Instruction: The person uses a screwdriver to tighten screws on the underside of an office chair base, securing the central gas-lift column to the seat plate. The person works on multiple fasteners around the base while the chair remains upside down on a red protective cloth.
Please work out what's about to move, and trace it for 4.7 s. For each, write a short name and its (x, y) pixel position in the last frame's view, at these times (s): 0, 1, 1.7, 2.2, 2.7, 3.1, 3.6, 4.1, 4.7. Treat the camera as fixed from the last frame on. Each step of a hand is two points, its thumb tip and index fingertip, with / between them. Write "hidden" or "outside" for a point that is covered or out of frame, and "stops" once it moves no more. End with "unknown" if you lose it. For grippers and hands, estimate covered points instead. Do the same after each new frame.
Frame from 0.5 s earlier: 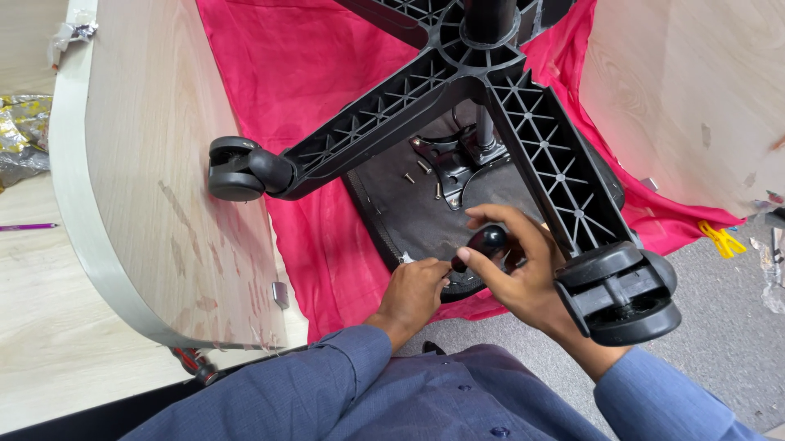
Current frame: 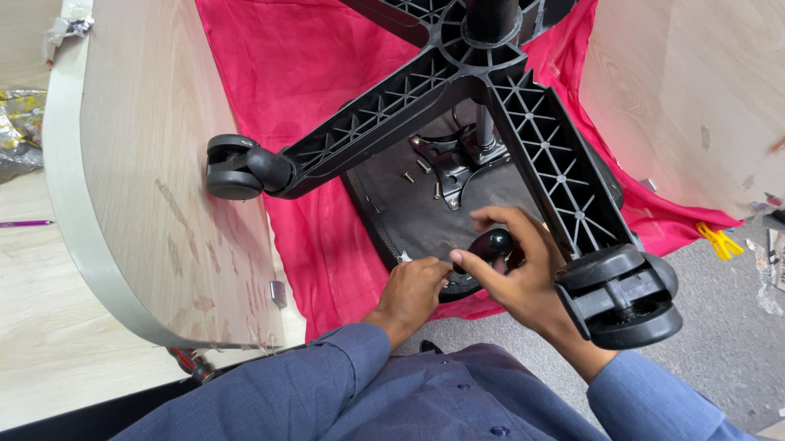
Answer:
left hand: (448, 279)/(451, 267) (449, 280)/(453, 268) (454, 286)/(448, 272) (449, 277)/(447, 274) (445, 277)/(447, 276) (447, 278)/(447, 279) (460, 274)/(461, 272) (477, 278)/(484, 256) (478, 271)/(471, 235)
right hand: (459, 254)/(480, 226) (470, 256)/(484, 226) (460, 249)/(479, 230) (458, 259)/(481, 232) (469, 270)/(472, 230) (476, 270)/(475, 230) (480, 272)/(479, 231) (471, 275)/(487, 237) (475, 258)/(482, 223)

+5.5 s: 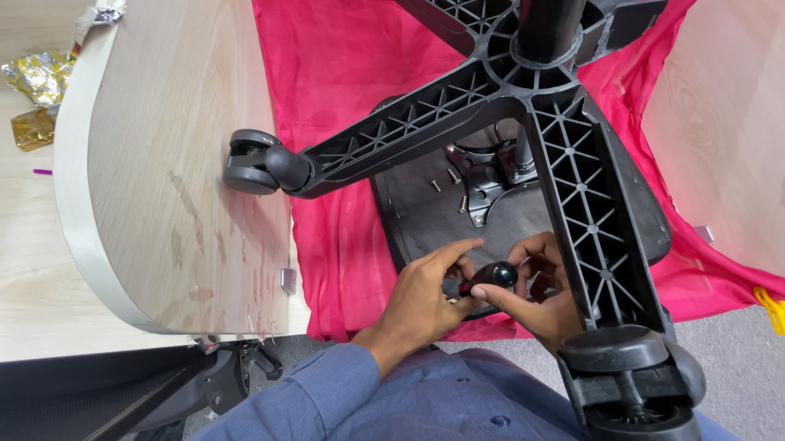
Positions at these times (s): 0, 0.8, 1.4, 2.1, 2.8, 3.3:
left hand: (483, 300)/(479, 241) (486, 301)/(489, 236) (481, 306)/(486, 244) (485, 305)/(487, 246) (490, 309)/(493, 249) (483, 308)/(488, 254)
right hand: (484, 296)/(506, 257) (487, 305)/(496, 263) (477, 295)/(501, 264) (475, 291)/(496, 261) (478, 302)/(492, 266) (476, 301)/(499, 268)

